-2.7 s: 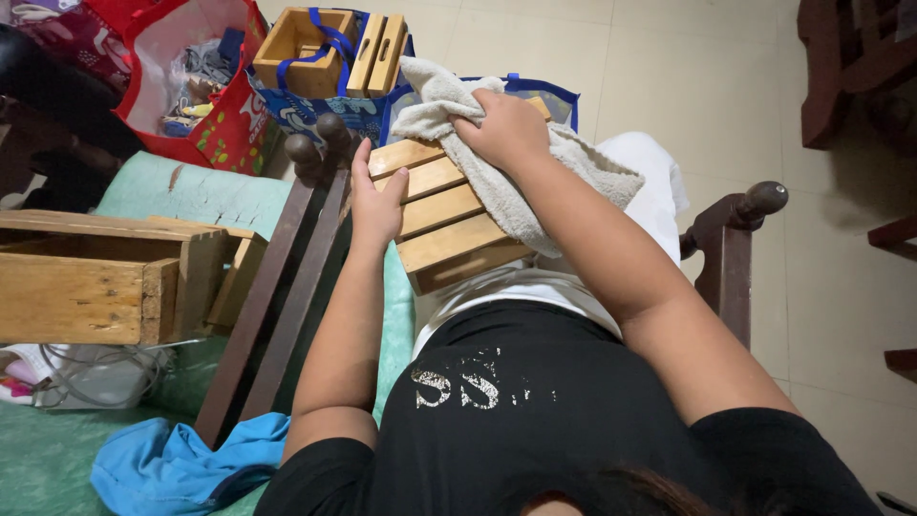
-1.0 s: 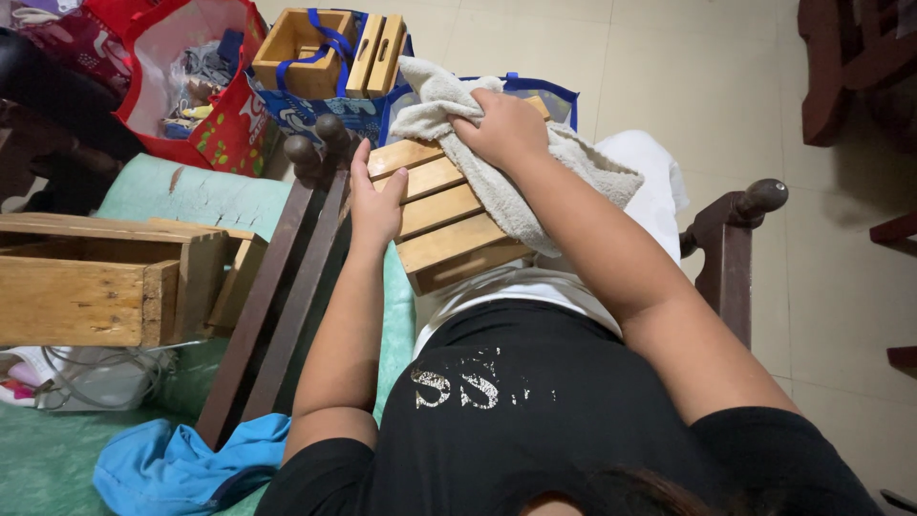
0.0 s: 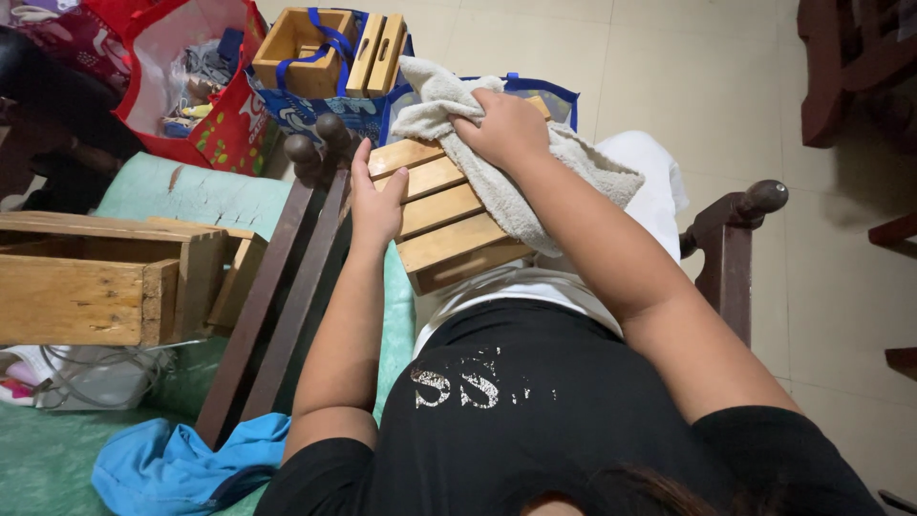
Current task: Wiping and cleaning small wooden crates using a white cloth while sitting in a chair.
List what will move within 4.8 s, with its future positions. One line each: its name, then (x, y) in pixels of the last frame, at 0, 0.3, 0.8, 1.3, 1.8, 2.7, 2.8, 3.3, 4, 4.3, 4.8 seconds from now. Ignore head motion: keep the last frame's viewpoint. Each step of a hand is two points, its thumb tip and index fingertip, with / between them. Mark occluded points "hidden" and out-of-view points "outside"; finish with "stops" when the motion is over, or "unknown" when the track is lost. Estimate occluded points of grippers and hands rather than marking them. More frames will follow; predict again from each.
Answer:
white cloth: (507, 163) (506, 163) (507, 164) (507, 164) (507, 164) (507, 164) (507, 165) (507, 166) (506, 166) (507, 168) (472, 227)
left hand: (402, 171)/(365, 141) (403, 171)/(365, 140) (403, 172)/(364, 141) (403, 172)/(364, 141) (404, 172)/(366, 140) (405, 173)/(367, 141) (404, 172)/(366, 142) (404, 173)/(366, 143) (404, 172)/(366, 142) (403, 176)/(365, 143) (366, 201)/(364, 174)
right hand: (452, 119)/(465, 103) (453, 120)/(465, 104) (452, 119)/(465, 105) (452, 119)/(466, 106) (451, 121)/(466, 106) (454, 120)/(467, 105) (454, 120)/(467, 105) (454, 122)/(467, 106) (453, 121)/(466, 107) (451, 127)/(469, 113) (413, 276)/(428, 253)

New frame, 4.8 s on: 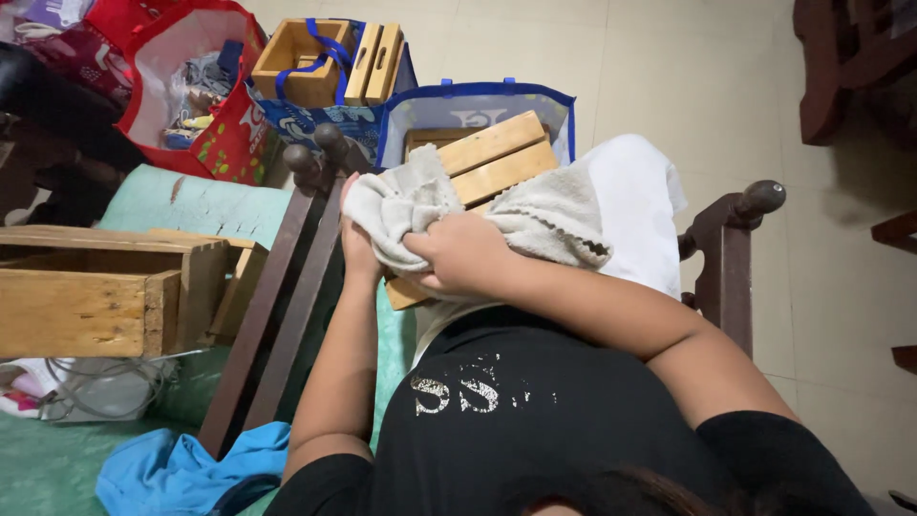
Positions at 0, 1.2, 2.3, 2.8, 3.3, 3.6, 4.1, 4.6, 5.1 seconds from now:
white cloth: (466, 224) (479, 174) (493, 162) stops
left hand: (361, 201)/(358, 174) (405, 127)/(404, 139) (416, 135)/(404, 139) (417, 135)/(404, 138) (417, 134)/(403, 140) (417, 132)/(403, 140) (413, 128)/(404, 138) (418, 138)/(402, 141) (419, 136)/(403, 140)
right hand: (408, 274)/(422, 251) (451, 171)/(434, 147) (455, 150)/(458, 130) stops

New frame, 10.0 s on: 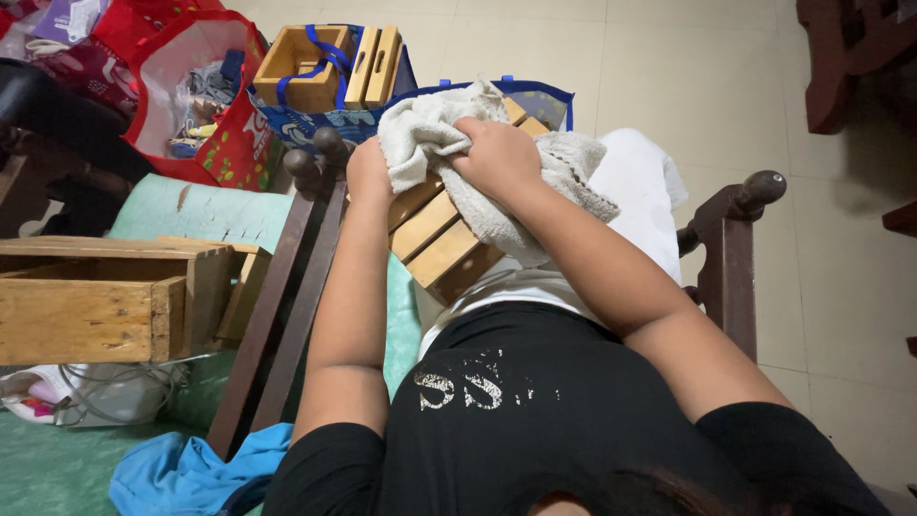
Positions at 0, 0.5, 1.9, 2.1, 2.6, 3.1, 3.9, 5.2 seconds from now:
white cloth: (493, 169) (492, 169) (493, 169) (493, 169) (494, 169) (492, 169) (494, 169) (520, 150)
left hand: (419, 141)/(404, 145) (418, 138)/(406, 145) (422, 146)/(406, 146) (419, 141)/(404, 148) (421, 143)/(403, 147) (418, 139)/(406, 144) (421, 142)/(408, 146) (439, 134)/(435, 144)
right hand: (459, 157)/(461, 136) (453, 157)/(457, 133) (453, 154)/(459, 136) (455, 155)/(458, 134) (457, 156)/(456, 135) (453, 155)/(458, 137) (453, 155)/(457, 135) (487, 125)/(505, 112)

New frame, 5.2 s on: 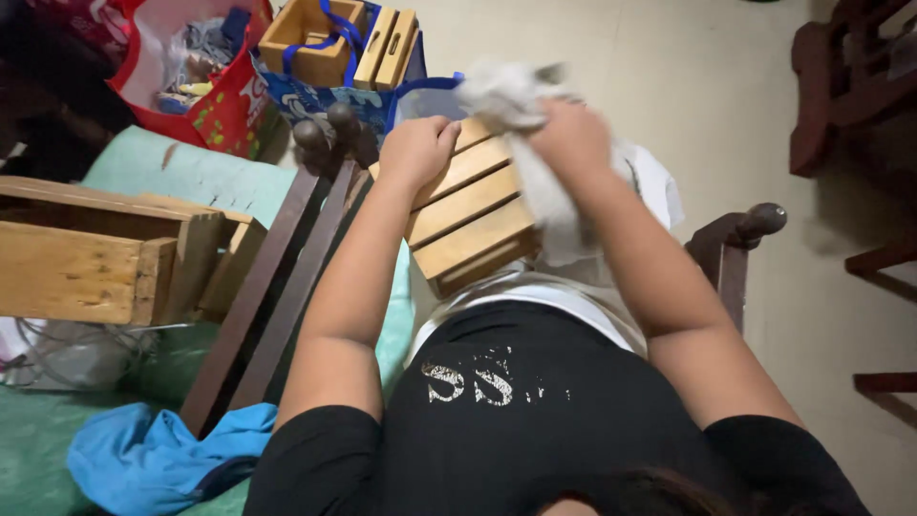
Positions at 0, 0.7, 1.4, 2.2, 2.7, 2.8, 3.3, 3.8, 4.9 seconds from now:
small slatted wooden crate: (476, 193) (484, 190) (457, 209) (479, 204) (490, 203) (489, 198) (494, 200) (499, 204) (448, 192)
white cloth: (537, 151) (507, 199) (564, 233) (535, 128) (517, 195) (514, 186) (559, 144) (517, 211) (582, 189)
left hand: (458, 126)/(450, 135) (443, 133)/(436, 143) (415, 148)/(408, 161) (390, 142)/(417, 130) (408, 143)/(437, 115) (407, 128)/(441, 109) (450, 140)/(450, 110) (458, 150)/(453, 123) (318, 167)/(337, 139)
right hand: (510, 122)/(527, 112) (467, 207)/(464, 189) (535, 157)/(510, 165) (502, 164)/(547, 108) (493, 237)/(471, 184) (492, 215)/(476, 160) (528, 120)/(544, 77) (539, 241)/(512, 194) (570, 134)/(581, 110)

